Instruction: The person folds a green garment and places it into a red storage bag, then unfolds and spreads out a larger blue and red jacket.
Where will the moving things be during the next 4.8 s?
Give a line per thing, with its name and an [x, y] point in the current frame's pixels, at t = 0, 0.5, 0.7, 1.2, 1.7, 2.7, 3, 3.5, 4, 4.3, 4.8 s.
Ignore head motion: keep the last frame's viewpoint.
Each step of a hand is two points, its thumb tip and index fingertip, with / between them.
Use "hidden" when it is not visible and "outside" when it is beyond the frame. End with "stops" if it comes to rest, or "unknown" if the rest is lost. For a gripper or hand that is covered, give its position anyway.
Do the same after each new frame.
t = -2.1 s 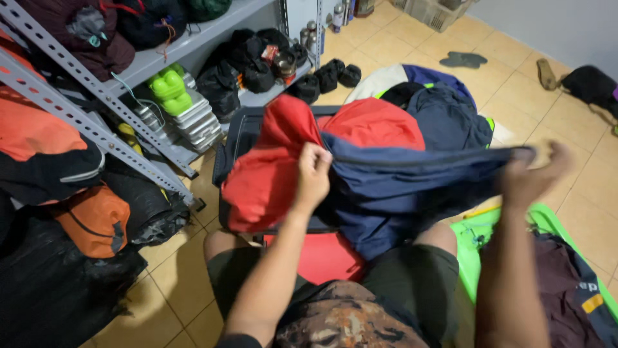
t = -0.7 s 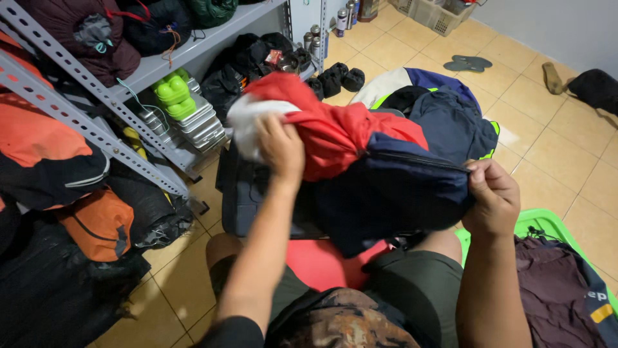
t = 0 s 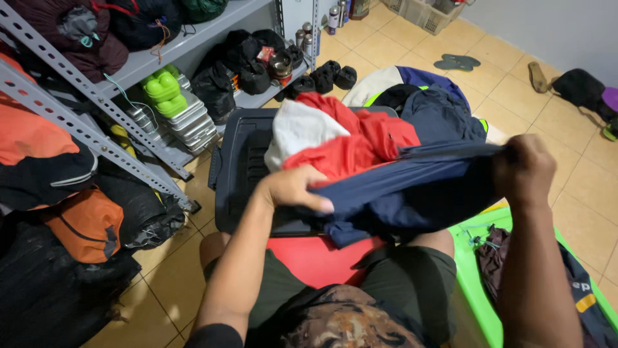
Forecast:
navy blue and red jacket: [381, 179] [359, 185] [368, 170] [370, 183] [359, 185] [354, 196] [353, 195] [355, 188] [367, 185] [375, 184] [376, 197]
left hand: [327, 214]/[332, 209] [273, 198]/[272, 185] [299, 158]/[299, 130] [296, 247]/[292, 230] [260, 228]/[253, 230] [242, 189]/[241, 187] [323, 216]/[317, 217] [339, 209]/[336, 213] [299, 170]/[298, 177] [334, 187]/[332, 191] [337, 184]/[334, 188]
right hand: [508, 165]/[509, 159] [440, 229]/[442, 226] [469, 177]/[473, 165] [443, 230]/[443, 212] [342, 252]/[344, 241] [375, 233]/[372, 227] [367, 231]/[365, 220] [373, 228]/[377, 221] [457, 176]/[461, 159] [347, 211]/[351, 208] [410, 228]/[415, 230]

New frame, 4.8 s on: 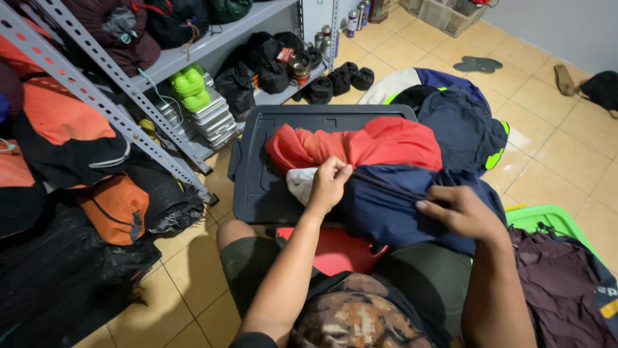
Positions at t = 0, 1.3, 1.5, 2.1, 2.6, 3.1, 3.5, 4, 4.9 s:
navy blue and red jacket: [391, 184] [402, 186] [405, 178] [396, 169] [382, 177] [380, 188] [367, 183] [380, 169] [375, 197]
left hand: [353, 172]/[350, 175] [372, 208]/[367, 195] [388, 193]/[379, 189] [309, 111]/[304, 109] [319, 177]/[306, 182] [301, 209]/[315, 196] [285, 147]/[278, 141] [384, 194]/[377, 193] [362, 232]/[359, 231]
right hand: [424, 213]/[428, 216] [432, 175]/[431, 169] [445, 172]/[442, 168] [469, 157]/[468, 154] [436, 160]/[435, 158] [442, 186]/[442, 181] [392, 197]/[399, 182] [376, 208]/[386, 196] [394, 166]/[402, 180]

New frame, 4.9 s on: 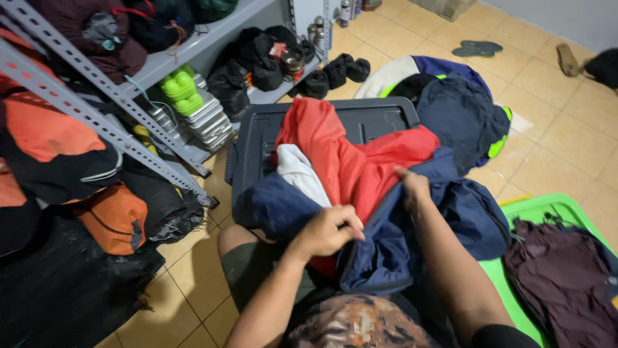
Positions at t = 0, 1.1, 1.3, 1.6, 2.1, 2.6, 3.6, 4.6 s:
navy blue and red jacket: [377, 198] [361, 184] [354, 188] [384, 182] [391, 177] [381, 172] [389, 183] [397, 183]
left hand: [364, 237]/[361, 236] [327, 187]/[320, 189] [279, 172]/[276, 179] [250, 163]/[249, 170] [332, 182]/[323, 186] [345, 181]/[338, 182] [358, 236]/[352, 222] [371, 282]/[369, 272]
right hand: [394, 164]/[404, 177] [365, 216]/[359, 207] [432, 200]/[418, 188] [563, 162]/[556, 143] [342, 197]/[350, 193] [376, 193]/[385, 170] [459, 182]/[467, 168] [356, 198]/[354, 192]

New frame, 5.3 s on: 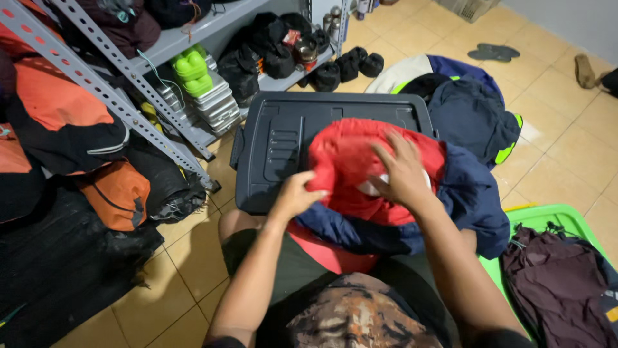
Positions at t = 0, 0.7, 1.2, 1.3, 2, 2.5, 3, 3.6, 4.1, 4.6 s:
navy blue and red jacket: [406, 184] [392, 191] [419, 189] [419, 190] [407, 202] [397, 195] [375, 188] [387, 186] [365, 171] [365, 176]
left hand: [330, 203]/[321, 191] [283, 166]/[284, 170] [383, 273]/[388, 269] [382, 275]/[387, 269] [324, 187]/[330, 170] [339, 179]/[325, 160] [245, 136]/[235, 135] [344, 198]/[333, 183] [256, 111]/[237, 99] [306, 214]/[310, 196]
right hand: [374, 189]/[372, 153] [367, 241]/[360, 215] [353, 185]/[365, 146] [364, 195]/[349, 163] [361, 219]/[369, 214] [347, 235]/[341, 224] [413, 211]/[413, 195] [319, 246]/[317, 244] [399, 215]/[416, 193] [395, 228]/[399, 225]

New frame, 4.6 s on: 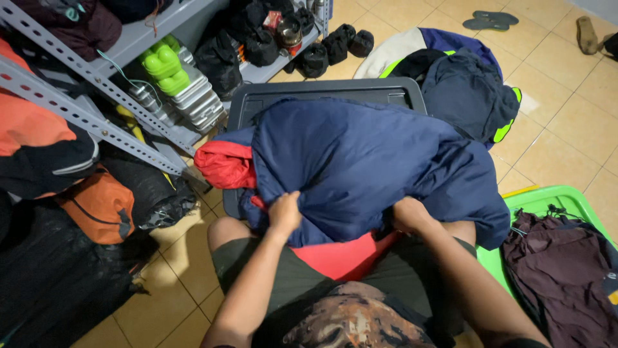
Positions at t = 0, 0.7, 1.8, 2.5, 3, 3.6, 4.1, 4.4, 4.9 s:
navy blue and red jacket: [357, 169] [348, 164] [366, 91] [384, 124] [411, 106] [390, 133] [381, 143] [372, 148] [366, 137]
left hand: [297, 214]/[301, 195] [326, 210]/[330, 189] [422, 94]/[429, 86] [403, 230]/[390, 199] [219, 144]/[221, 125] [346, 139]/[355, 150] [305, 159]/[311, 145] [269, 174]/[276, 169] [254, 153]/[268, 157]
right hand: [391, 222]/[395, 218] [390, 137]/[402, 119] [410, 115]/[397, 108] [472, 81]/[461, 69] [608, 112]/[606, 104] [504, 162]/[498, 141] [511, 186]/[507, 180] [511, 180]/[511, 168] [487, 120]/[474, 114]

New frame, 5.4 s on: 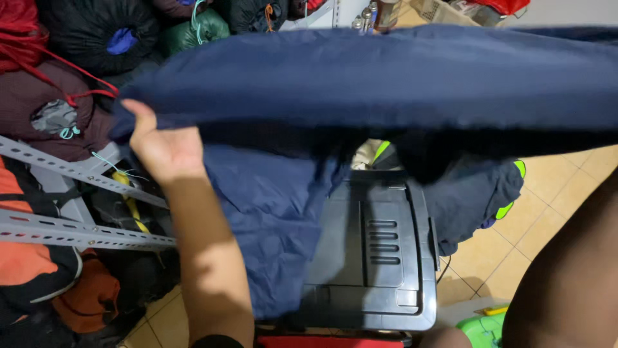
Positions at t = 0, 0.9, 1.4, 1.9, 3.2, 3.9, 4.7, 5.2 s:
navy blue and red jacket: [338, 106] [345, 271] [350, 263] [342, 270] [355, 265] [413, 298] [385, 287] [368, 268]
left hand: [124, 100]/[143, 82] [153, 296]/[164, 286] outside [260, 308]/[261, 310] [341, 337]/[349, 325] [281, 315]/[280, 296] [213, 311]/[216, 297] [210, 301]/[209, 296]
right hand: [599, 136]/outside [589, 321]/[568, 307] [358, 343]/[359, 321] [366, 308]/[369, 305] [390, 318]/[396, 320] outside outside [554, 327]/[579, 339]

